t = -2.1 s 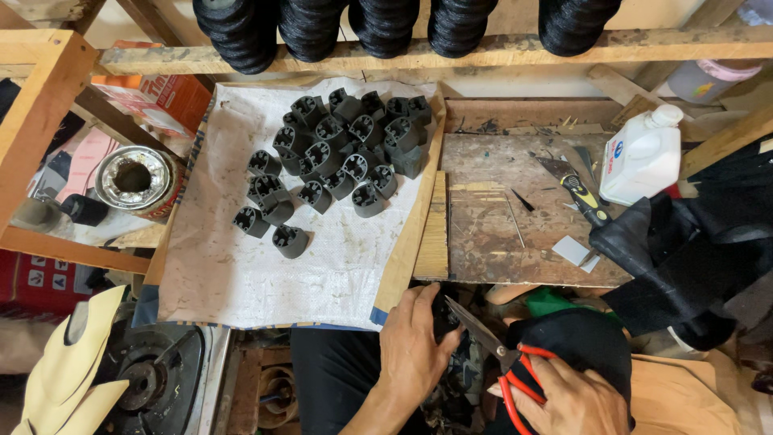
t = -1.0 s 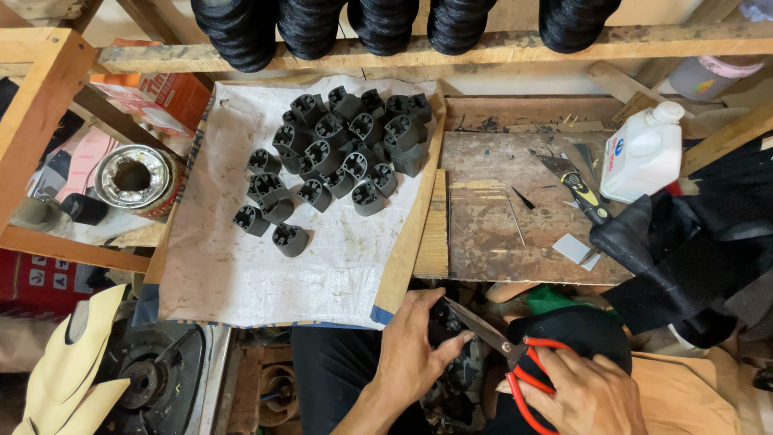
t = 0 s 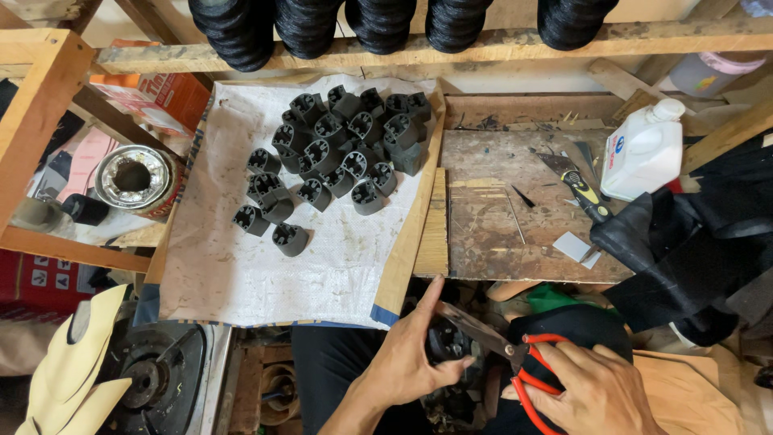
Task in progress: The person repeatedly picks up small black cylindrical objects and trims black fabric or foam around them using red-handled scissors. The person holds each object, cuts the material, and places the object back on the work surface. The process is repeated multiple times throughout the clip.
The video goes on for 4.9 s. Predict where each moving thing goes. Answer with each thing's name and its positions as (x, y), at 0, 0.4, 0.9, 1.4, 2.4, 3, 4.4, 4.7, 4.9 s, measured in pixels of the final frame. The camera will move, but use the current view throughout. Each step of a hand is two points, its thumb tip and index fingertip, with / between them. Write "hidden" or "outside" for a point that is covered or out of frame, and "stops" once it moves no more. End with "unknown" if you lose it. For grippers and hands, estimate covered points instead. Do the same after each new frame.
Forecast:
red-handled scissors: (517, 355) (528, 327) (518, 221) stops
black fabric-covered heel block: (448, 340) (443, 340) (445, 337) (469, 337) hidden hidden hidden hidden hidden
left hand: (464, 367)/(436, 272) (462, 371)/(446, 295) (457, 368)/(442, 298) (470, 363)/(466, 306) (406, 255)/(409, 242) (346, 250)/(343, 235) (362, 226)/(358, 225) stops
right hand: (523, 393)/(531, 356) (523, 355)/(535, 321) (521, 248)/(542, 233) (486, 365)/(483, 318) (647, 384)/(685, 391) (594, 299)/(604, 282) (400, 290)/(404, 281) unknown

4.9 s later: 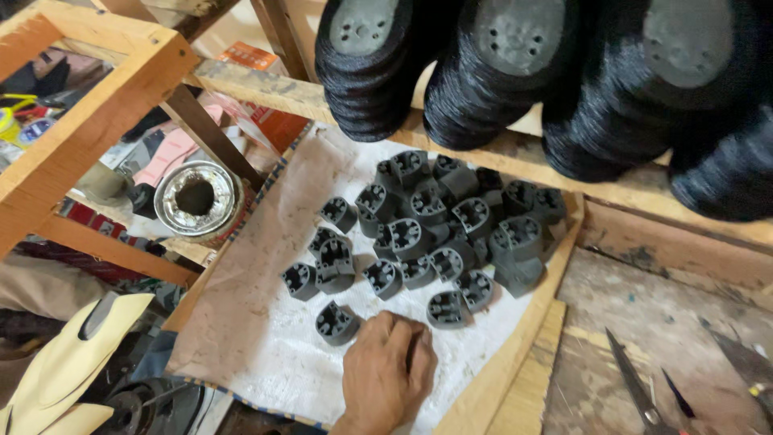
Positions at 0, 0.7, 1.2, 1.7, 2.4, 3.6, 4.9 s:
red-handled scissors: (640, 396) (640, 396) (640, 396) (632, 397) outside outside outside
left hand: (426, 338)/(420, 334) outside outside outside outside outside outside
right hand: (434, 401)/(438, 388) outside outside outside outside outside outside

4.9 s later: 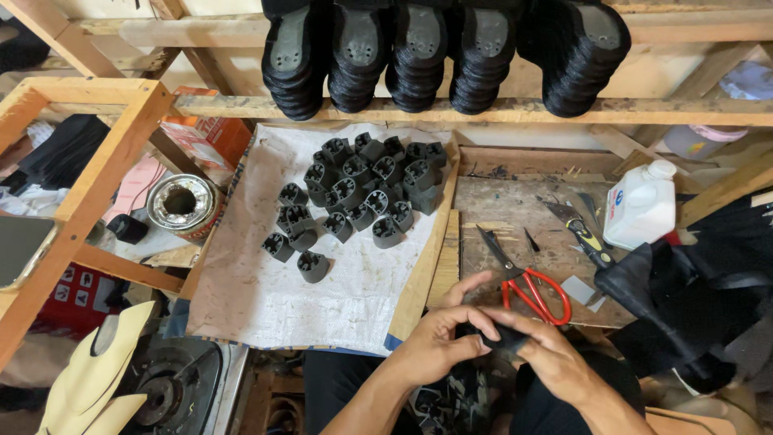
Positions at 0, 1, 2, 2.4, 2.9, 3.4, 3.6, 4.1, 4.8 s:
dark plastic heel block: (386, 232) (383, 241) (454, 346) (458, 348) (460, 351) (463, 353) (464, 352) (468, 355) (469, 368)
black fabric piece: (493, 338) (492, 374) (495, 380) (493, 377) (493, 374) (494, 374) (495, 373) (497, 374) (500, 387)
left hand: (481, 349)/(490, 341) (394, 252)/(380, 224) (446, 359)/(450, 324) (454, 366)/(460, 328) (459, 369)/(464, 332) (470, 374)/(468, 332) (463, 360)/(467, 332) (476, 375)/(473, 336) (476, 389)/(474, 343)
right hand: (513, 344)/(488, 313) (497, 367)/(494, 358) (488, 362)/(487, 357) (487, 359)/(490, 355) (489, 356)/(492, 355) (494, 358)/(496, 355) (496, 358)/(499, 354) (496, 357)/(498, 356) (501, 386)/(506, 370)

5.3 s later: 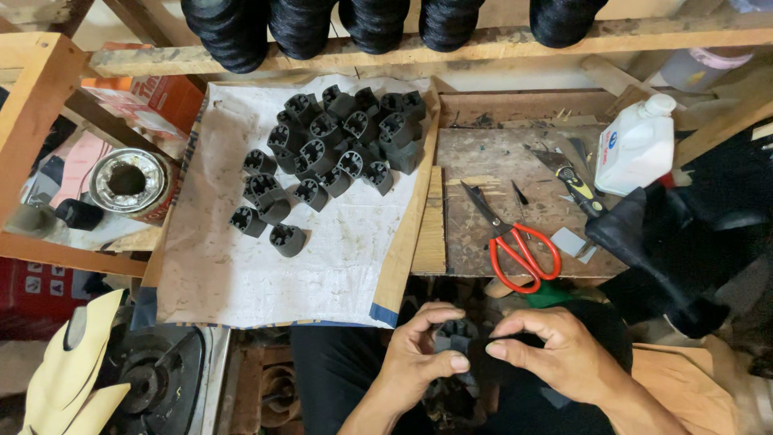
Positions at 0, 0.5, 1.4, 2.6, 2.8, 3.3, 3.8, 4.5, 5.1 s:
dark plastic heel block: (454, 341) (459, 356) (460, 362) (452, 349) (455, 357) (457, 362) (459, 349) (463, 363) (458, 345)
black fabric piece: (490, 358) (487, 367) (483, 370) (484, 368) (483, 373) (473, 370) (482, 361) (475, 372) (473, 356)
left hand: (467, 363)/(463, 317) (457, 363)/(465, 319) (458, 380)/(462, 333) (462, 382)/(451, 323) (457, 396)/(457, 334) (450, 390)/(464, 330) (460, 372)/(452, 316) (454, 383)/(458, 335) (452, 351)/(449, 317)
right hand: (494, 351)/(497, 341) (491, 350)/(486, 335) (505, 358)/(507, 350) (507, 367)/(509, 357) (504, 358)/(509, 354) (486, 357)/(484, 352) (484, 373)/(483, 358) (489, 366)/(497, 359) (488, 332)/(489, 326)

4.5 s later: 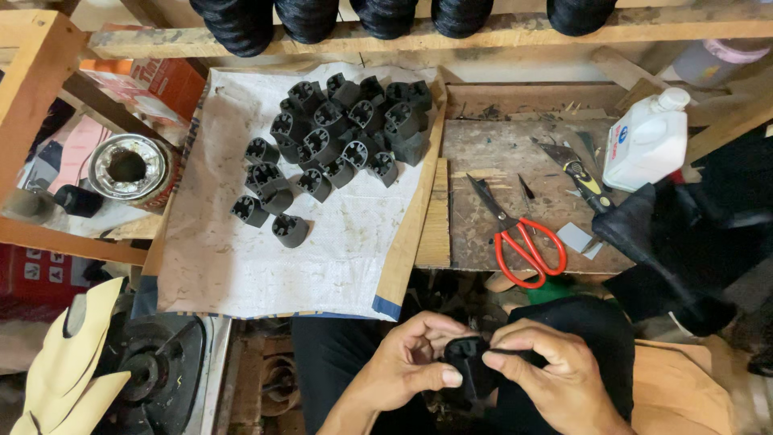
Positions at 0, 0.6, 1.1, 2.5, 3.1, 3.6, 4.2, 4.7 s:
red-handled scissors: (510, 225) (510, 225) (510, 225) (495, 352) (494, 353) (496, 352) (486, 347) (484, 341)
dark plastic heel block: (466, 358) (461, 339) (439, 291) (436, 273) (437, 273) (436, 274) (435, 277) (438, 284)
black fabric piece: (478, 367) (476, 350) (459, 294) (449, 277) (451, 277) (449, 280) (449, 283) (448, 290)
left hand: (457, 378)/(462, 330) (455, 346)/(452, 311) (429, 299)/(423, 267) (433, 280)/(426, 254) (434, 282)/(427, 256) (432, 283)/(424, 255) (434, 288)/(426, 260) (440, 294)/(433, 266)
right hand: (492, 361)/(500, 354) (491, 327)/(492, 321) (525, 263)/(535, 237) (497, 376)/(494, 373) (500, 379)/(492, 381) (502, 377)/(494, 374) (491, 374)/(482, 366) (493, 364)/(481, 365)

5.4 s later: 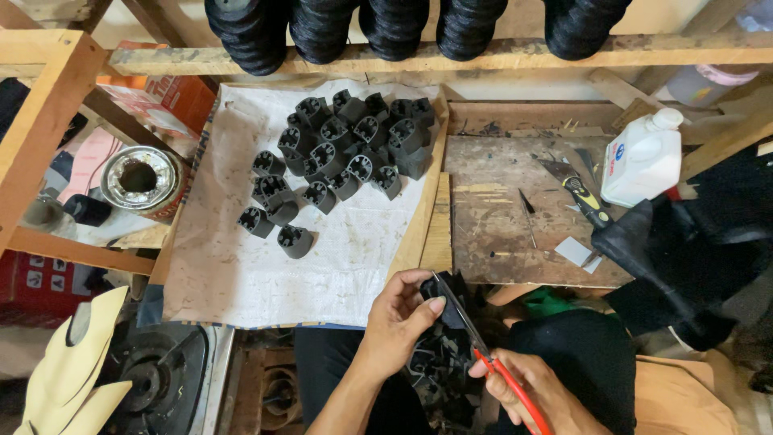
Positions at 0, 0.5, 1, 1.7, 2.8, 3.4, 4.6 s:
red-handled scissors: (484, 352) (481, 349) (490, 336) (505, 226) (505, 226) (505, 226) (524, 272)
dark plastic heel block: (438, 295) (437, 298) (436, 301) (438, 301) (456, 328) (468, 331) (412, 299)
black fabric piece: (448, 301) (445, 305) (445, 307) (444, 295) (460, 324) (474, 329) (415, 303)
small black fabric offcut: hidden hidden (465, 294) (474, 215) stops
left hand: (439, 304)/(434, 277) (438, 307)/(431, 280) (436, 309)/(430, 285) (440, 321)/(429, 277) (456, 340)/(450, 308) (463, 343)/(452, 302) (436, 309)/(423, 283)
right hand: (490, 374)/(481, 378) (490, 374)/(477, 379) (483, 355)/(481, 358) (479, 309)/(481, 288) (478, 344)/(483, 347) (471, 344)/(472, 307) (524, 310)/(509, 288)

